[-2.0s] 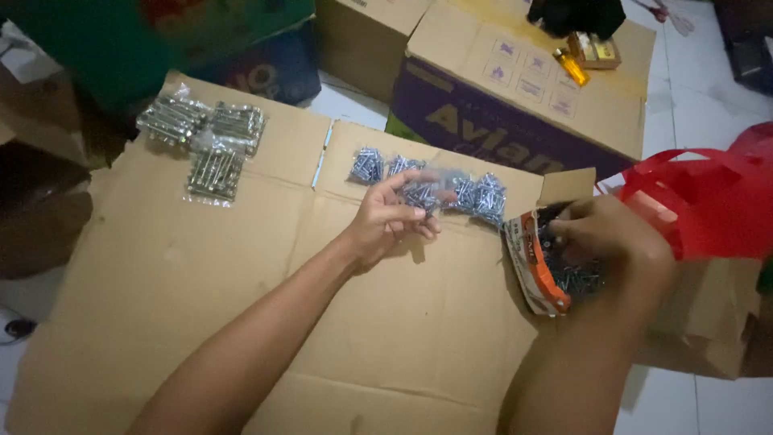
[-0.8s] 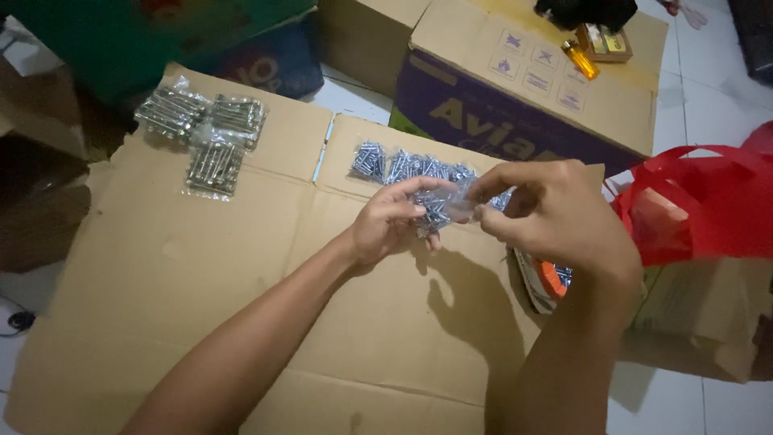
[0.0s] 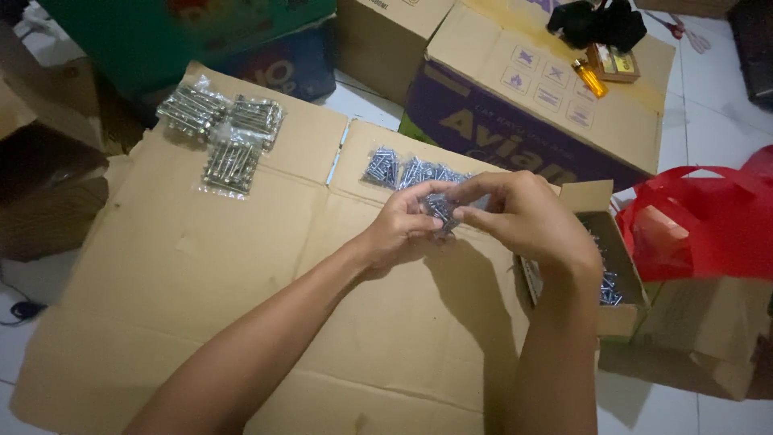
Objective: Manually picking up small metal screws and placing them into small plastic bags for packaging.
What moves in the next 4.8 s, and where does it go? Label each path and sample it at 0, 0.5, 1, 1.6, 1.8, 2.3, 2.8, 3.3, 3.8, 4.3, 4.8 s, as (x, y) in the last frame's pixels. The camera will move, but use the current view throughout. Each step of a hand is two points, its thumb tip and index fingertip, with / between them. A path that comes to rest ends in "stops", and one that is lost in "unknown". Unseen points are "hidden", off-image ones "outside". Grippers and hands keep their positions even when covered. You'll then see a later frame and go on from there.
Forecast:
small clear plastic bag of screws: (440, 211) (439, 208) (439, 207) (444, 205) (441, 200) (443, 202) (451, 205) (457, 206) (450, 207) (452, 210) (460, 220)
left hand: (438, 224)/(458, 185) (440, 227)/(459, 186) (439, 227)/(457, 186) (436, 236)/(456, 189) (435, 234)/(457, 184) (434, 236)/(457, 186) (444, 242)/(464, 193) (445, 195)/(466, 191) (457, 239)/(467, 192) (458, 242)/(468, 196) (458, 251)/(472, 203)
right hand: (468, 215)/(455, 200) (460, 211)/(450, 197) (461, 207)/(449, 197) (480, 189)/(466, 178) (588, 188)/(576, 187) (565, 230)/(568, 237) (564, 237)/(564, 237) (647, 264)/(589, 227) (574, 245)/(567, 239) (575, 243)/(576, 251) (537, 234)/(527, 213)

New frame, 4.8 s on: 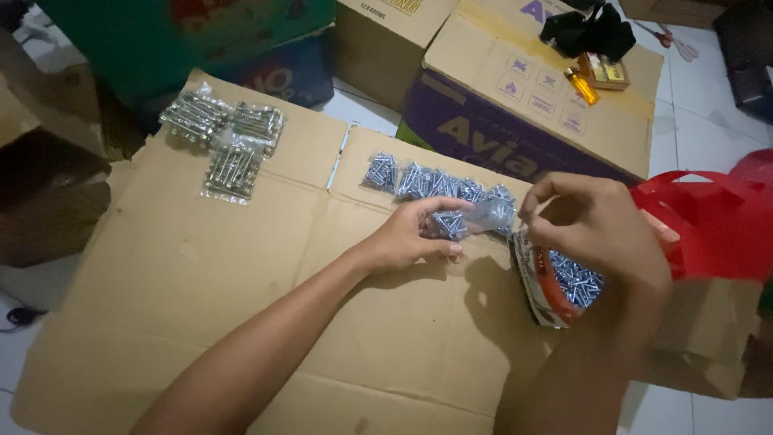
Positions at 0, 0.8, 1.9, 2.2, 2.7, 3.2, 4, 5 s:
small clear plastic bag of screws: (459, 222) (459, 221) (452, 224) (443, 196) (406, 154) (422, 173) (433, 186) (449, 198)
left hand: (457, 253)/(471, 206) (448, 249)/(470, 197) (445, 257)/(466, 201) (447, 231)/(452, 175) (421, 187)/(409, 137) (432, 204)/(431, 155) (442, 217)/(443, 164) (449, 231)/(463, 182)
right hand: (535, 236)/(525, 215) (511, 234)/(497, 218) (475, 239)/(459, 235) (548, 212)/(547, 203) (558, 246)/(556, 242) (565, 244)/(567, 243) (533, 244)/(539, 230) (463, 315)/(468, 305)

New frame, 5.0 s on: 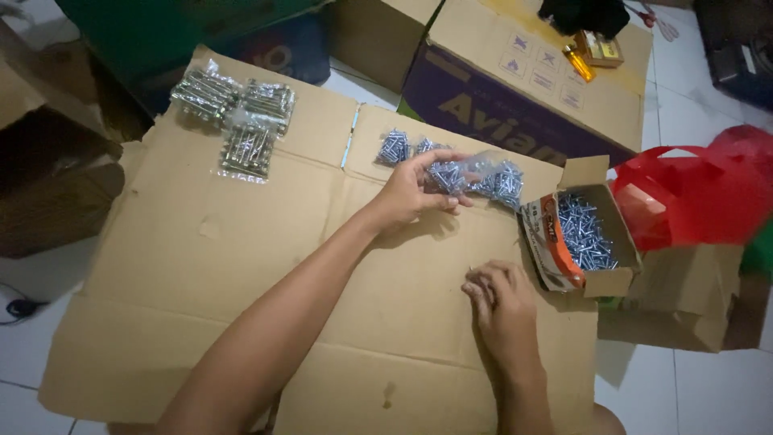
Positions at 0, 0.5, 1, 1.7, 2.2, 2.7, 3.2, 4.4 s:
single small metal screw: (470, 272) (480, 284) hidden hidden hidden hidden hidden hidden
left hand: (454, 207)/(467, 159) (453, 197)/(467, 158) (456, 189)/(473, 165) (450, 178)/(465, 154) (452, 183)/(469, 153) (454, 204)/(467, 156) (456, 205)/(467, 162) (455, 215)/(471, 168)
right hand: (467, 287)/(473, 277) (488, 289)/(487, 287) (513, 179)/(512, 166) (483, 194)/(470, 179) (475, 192)/(465, 180) (577, 177)/(584, 173) (565, 230)/(563, 218) (511, 199)/(506, 171)

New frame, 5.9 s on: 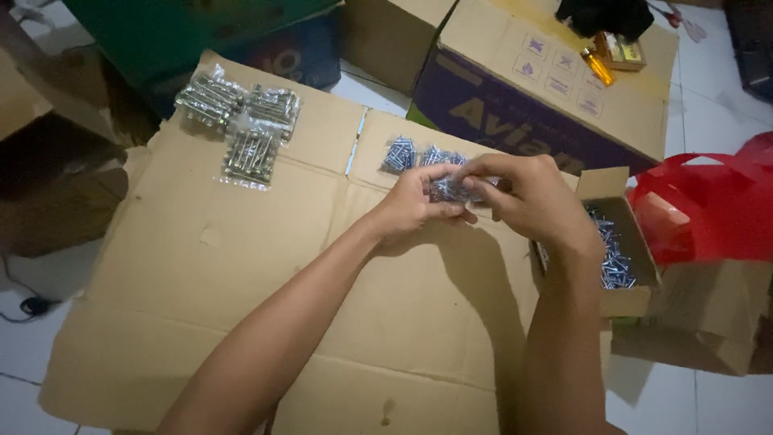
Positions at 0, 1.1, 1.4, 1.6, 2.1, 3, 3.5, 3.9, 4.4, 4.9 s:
small clear plastic bag of screws: (449, 190) (449, 184) (453, 181) (457, 174) (454, 173) (460, 183) (469, 191) (467, 194) (462, 192) (462, 188)
left hand: (464, 216)/(476, 171) (460, 207)/(463, 168) (450, 184)/(458, 161) (450, 184)/(458, 162) (447, 187)/(457, 162) (455, 200)/(468, 177) (460, 209)/(477, 183) (460, 213)/(475, 184) (459, 206)/(468, 174) (460, 206)/(470, 175)
right hand: (479, 188)/(460, 177) (474, 173)/(467, 166) (478, 169)/(478, 164) (538, 164)/(542, 144) (568, 248)/(571, 245) (568, 188)/(562, 172) (518, 213)/(514, 185) (507, 217)/(507, 197) (492, 200)/(498, 185) (490, 201)/(497, 185)

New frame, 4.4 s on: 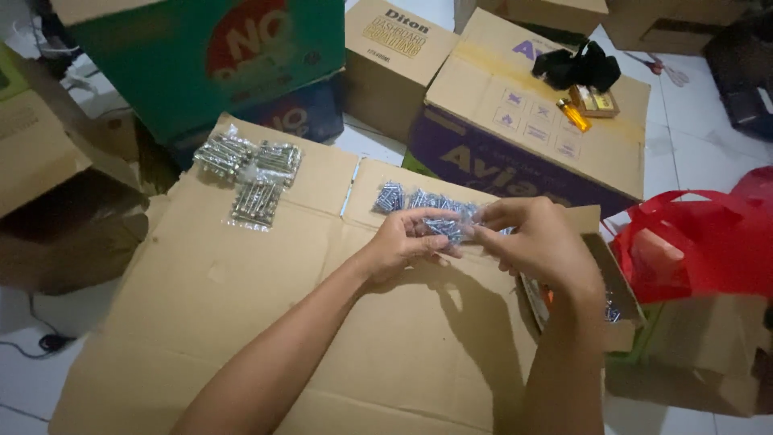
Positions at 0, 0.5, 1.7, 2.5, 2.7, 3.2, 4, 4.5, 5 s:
left hand: (447, 241)/(456, 212) (448, 241)/(458, 213) (440, 235)/(450, 208) (436, 228)/(447, 202) (436, 226)/(445, 200) (434, 228)/(447, 204) (441, 242)/(455, 213) (443, 245)/(456, 222) (445, 250)/(460, 222)
right hand: (475, 236)/(482, 222) (474, 236)/(483, 222) (475, 236)/(478, 212) (462, 238)/(450, 222) (461, 236)/(446, 219) (460, 234)/(450, 230) (551, 267)/(559, 268) (571, 251)/(574, 257) (510, 233)/(498, 221)

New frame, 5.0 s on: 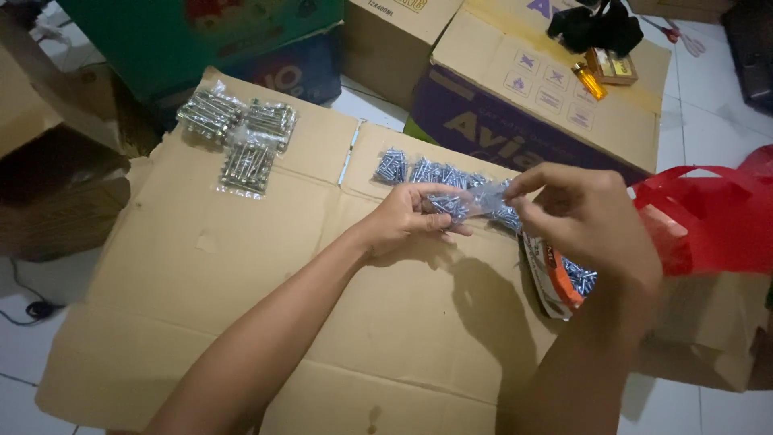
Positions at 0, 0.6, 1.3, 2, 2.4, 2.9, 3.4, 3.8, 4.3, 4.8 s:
left hand: (453, 225)/(469, 197) (453, 224)/(468, 188) (454, 223)/(469, 188) (454, 216)/(468, 185) (455, 211)/(466, 178) (449, 193)/(468, 188) (444, 187)/(464, 187) (454, 211)/(468, 185) (456, 226)/(472, 190) (452, 222)/(462, 184)
right hand: (526, 209)/(513, 196) (496, 219)/(476, 196) (480, 212)/(467, 202) (568, 239)/(574, 244) (579, 238)/(583, 246) (580, 242)/(580, 248) (566, 241)/(581, 243) (584, 220)/(592, 205) (511, 197)/(509, 186) (474, 208)/(469, 189)

